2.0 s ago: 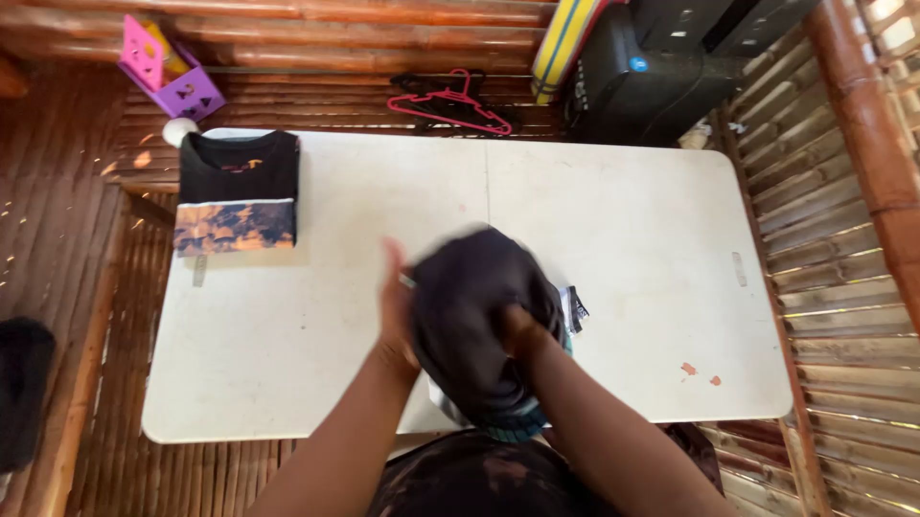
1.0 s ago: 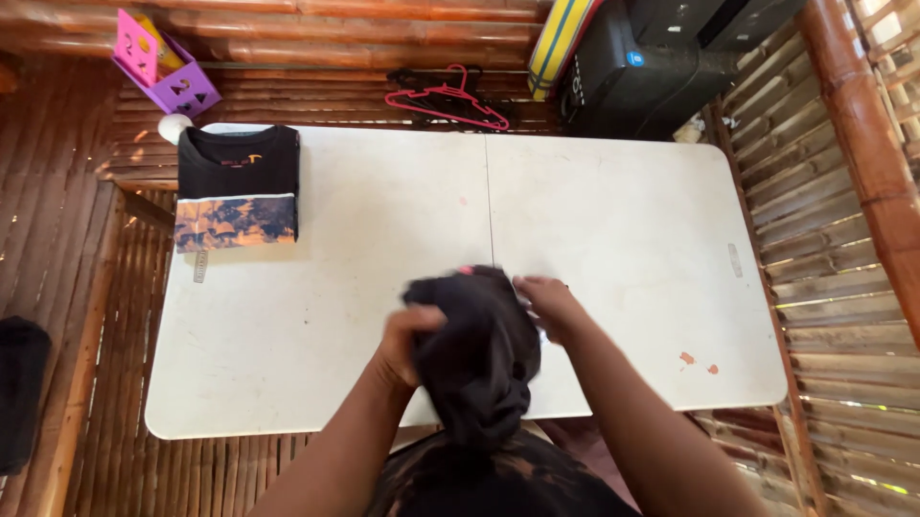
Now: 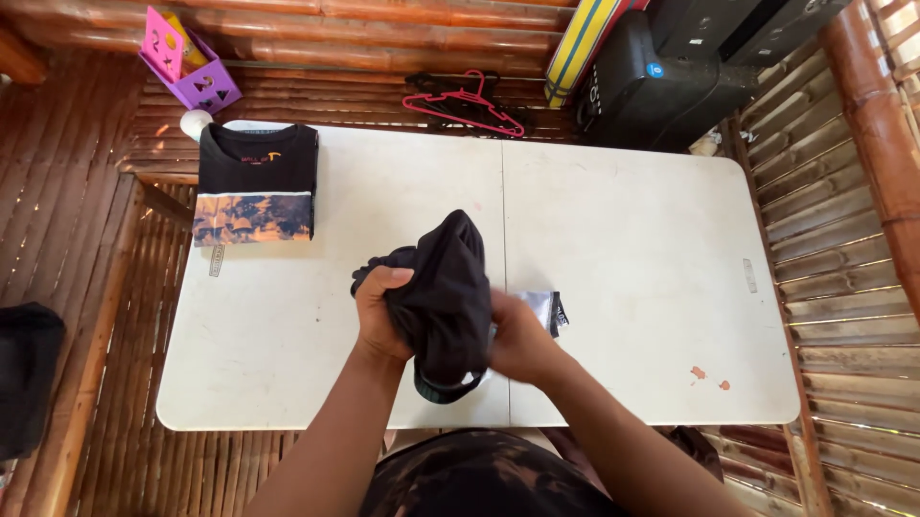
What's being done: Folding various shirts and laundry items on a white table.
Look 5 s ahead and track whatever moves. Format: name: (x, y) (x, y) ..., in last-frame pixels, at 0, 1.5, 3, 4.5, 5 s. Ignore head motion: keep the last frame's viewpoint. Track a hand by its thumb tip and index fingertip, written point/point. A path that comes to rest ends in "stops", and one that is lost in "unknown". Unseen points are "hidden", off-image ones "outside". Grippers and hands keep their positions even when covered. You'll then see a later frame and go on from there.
black and teal grid-patterned polo shirt: (443, 304) (442, 327) (417, 294) (422, 299) (414, 309)
left hand: (401, 270)/(439, 256) (404, 308)/(455, 262) (371, 309)/(404, 304) (386, 292)/(405, 279) (406, 287)/(419, 271)
right hand: (456, 337)/(452, 294) (511, 264)/(503, 272) (491, 378)/(492, 362) (474, 265)/(505, 266) (533, 261)/(500, 264)

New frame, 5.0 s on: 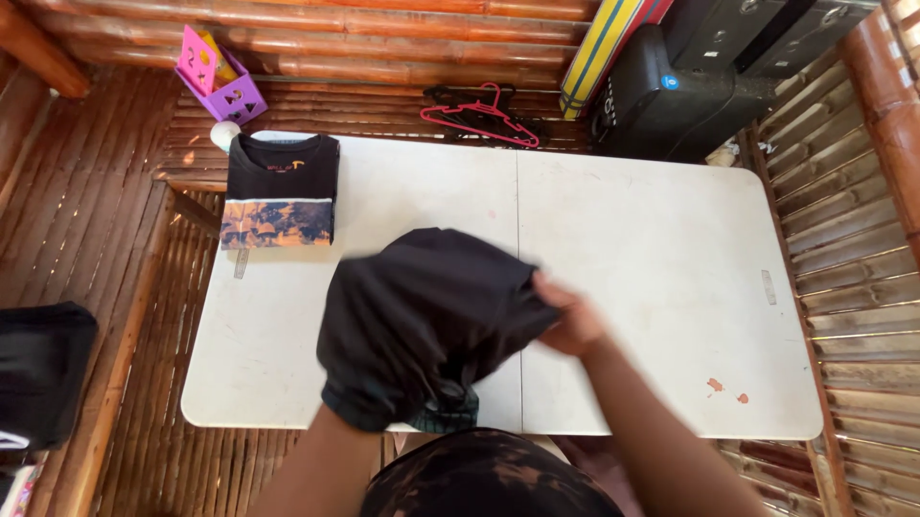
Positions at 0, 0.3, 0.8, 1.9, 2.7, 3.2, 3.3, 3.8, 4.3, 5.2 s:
black and teal grid-patterned polo shirt: (424, 319) (465, 316) (477, 308) (492, 287) (533, 217) (491, 325) (494, 277) (545, 179) (517, 285) (490, 278)
left hand: (417, 297)/(430, 281) (390, 331)/(424, 331) (490, 329)/(499, 321) (314, 260)/(297, 222) (342, 217)/(348, 184) (341, 380)/(344, 389) (353, 244)/(351, 232) (295, 233)/(333, 185) (295, 398)/(302, 422) (362, 321)/(343, 309)
right hand: (542, 275)/(509, 277) (669, 252)/(686, 248) (500, 354)/(502, 332) (735, 261)/(727, 245) (778, 271)/(808, 253) (634, 378)/(622, 392) (661, 308)/(640, 314) (898, 285)/(885, 274) (787, 410)/(778, 425) (618, 333)/(625, 332)

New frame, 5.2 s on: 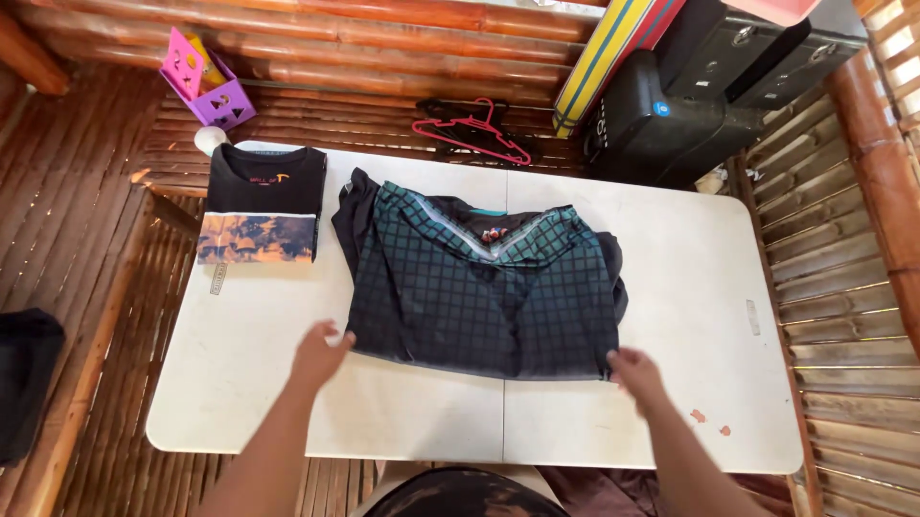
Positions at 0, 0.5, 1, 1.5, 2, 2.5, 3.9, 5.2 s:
black and teal grid-patterned polo shirt: (483, 294) (488, 279) (522, 251) (534, 156) (496, 329) (489, 350) (497, 356) (492, 367)
left hand: (351, 336)/(331, 324) (355, 294)/(349, 301) (328, 170)/(310, 199) (323, 54)/(317, 81) (352, 390)/(342, 389) (369, 305)/(358, 285) (489, 314)/(479, 304) (460, 322)/(464, 308)
right hand: (610, 354)/(617, 352) (641, 335)/(643, 344) (813, 199)/(801, 220) (819, 148)/(822, 156) (648, 400)/(647, 401) (626, 320)/(632, 319) (528, 326)/(533, 311) (540, 336)/(542, 320)

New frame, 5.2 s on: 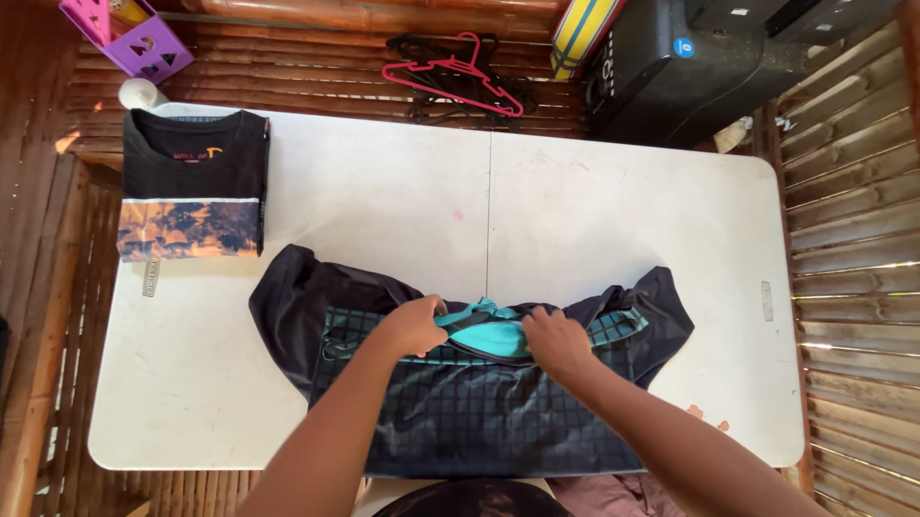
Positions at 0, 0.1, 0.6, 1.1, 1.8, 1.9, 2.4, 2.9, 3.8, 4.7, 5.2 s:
black and teal grid-patterned polo shirt: (474, 385) (476, 387) (477, 383) (466, 349) (485, 355) (493, 358) (492, 336) (482, 333) (484, 315) (489, 317) (485, 327)
left hand: (434, 341)/(440, 318) (439, 336)/(438, 312) (436, 290)/(437, 270) (432, 269)/(432, 251) (501, 351)/(487, 351) (500, 332)/(489, 334) (524, 231)/(507, 234) (374, 258)/(364, 229) (432, 220)/(408, 216) (377, 320)/(367, 319) (350, 453)/(340, 458)
right hand: (530, 349)/(533, 329) (534, 343)/(531, 333) (555, 303)/(559, 295) (545, 291)/(534, 282) (600, 280)/(612, 286) (641, 296)/(649, 306) (653, 313)/(677, 300) (611, 247)/(623, 249) (537, 211)/(555, 219) (631, 352)/(639, 359) (652, 407)/(665, 422)

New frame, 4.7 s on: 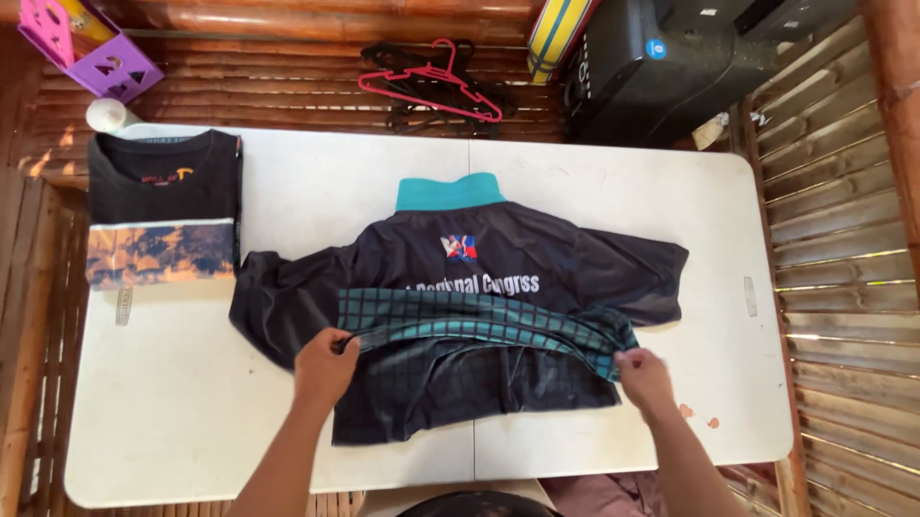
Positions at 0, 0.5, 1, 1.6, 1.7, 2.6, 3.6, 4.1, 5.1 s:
black and teal grid-patterned polo shirt: (471, 327) (467, 338) (464, 303) (463, 312) (459, 327) (473, 149) (478, 341) (476, 349) (452, 356)
left hand: (357, 338)/(347, 337) (335, 477)/(325, 481) (300, 333)/(276, 328) (279, 422)/(281, 429) (289, 449)/(286, 454) (84, 117)/(59, 136) (257, 361)/(216, 367) (219, 370)/(230, 355) (189, 331)/(209, 336)
right hand: (614, 355)/(623, 361) (637, 409)/(651, 423) (627, 294)/(637, 290) (645, 379)/(646, 392) (630, 403)/(635, 410) (898, 200)/(919, 180) (597, 395)/(634, 377) (310, 513)/(319, 477) (271, 505)/(283, 489)

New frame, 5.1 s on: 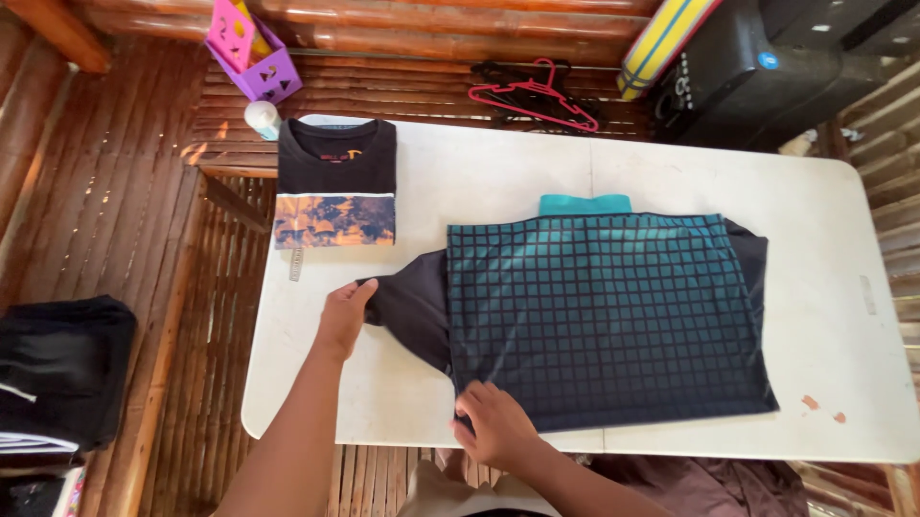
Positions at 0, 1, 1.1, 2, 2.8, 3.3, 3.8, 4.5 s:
black and teal grid-patterned polo shirt: (597, 319) (593, 321) (592, 320) (648, 311) (621, 309) (570, 292) (580, 297) (585, 298)
left hand: (375, 282)/(381, 291) (355, 283)/(342, 281) (349, 282)/(337, 279) (633, 225)/(616, 219) (537, 233)/(530, 215) (491, 383)/(461, 356) (496, 378)/(474, 360) (514, 347)/(512, 330)
right hand: (456, 428)/(463, 417) (403, 381)/(408, 351) (405, 373)/(413, 346) (585, 403)/(585, 394) (583, 409)/(579, 428) (666, 377)/(678, 390) (682, 393)/(697, 393) (687, 341)/(695, 344)

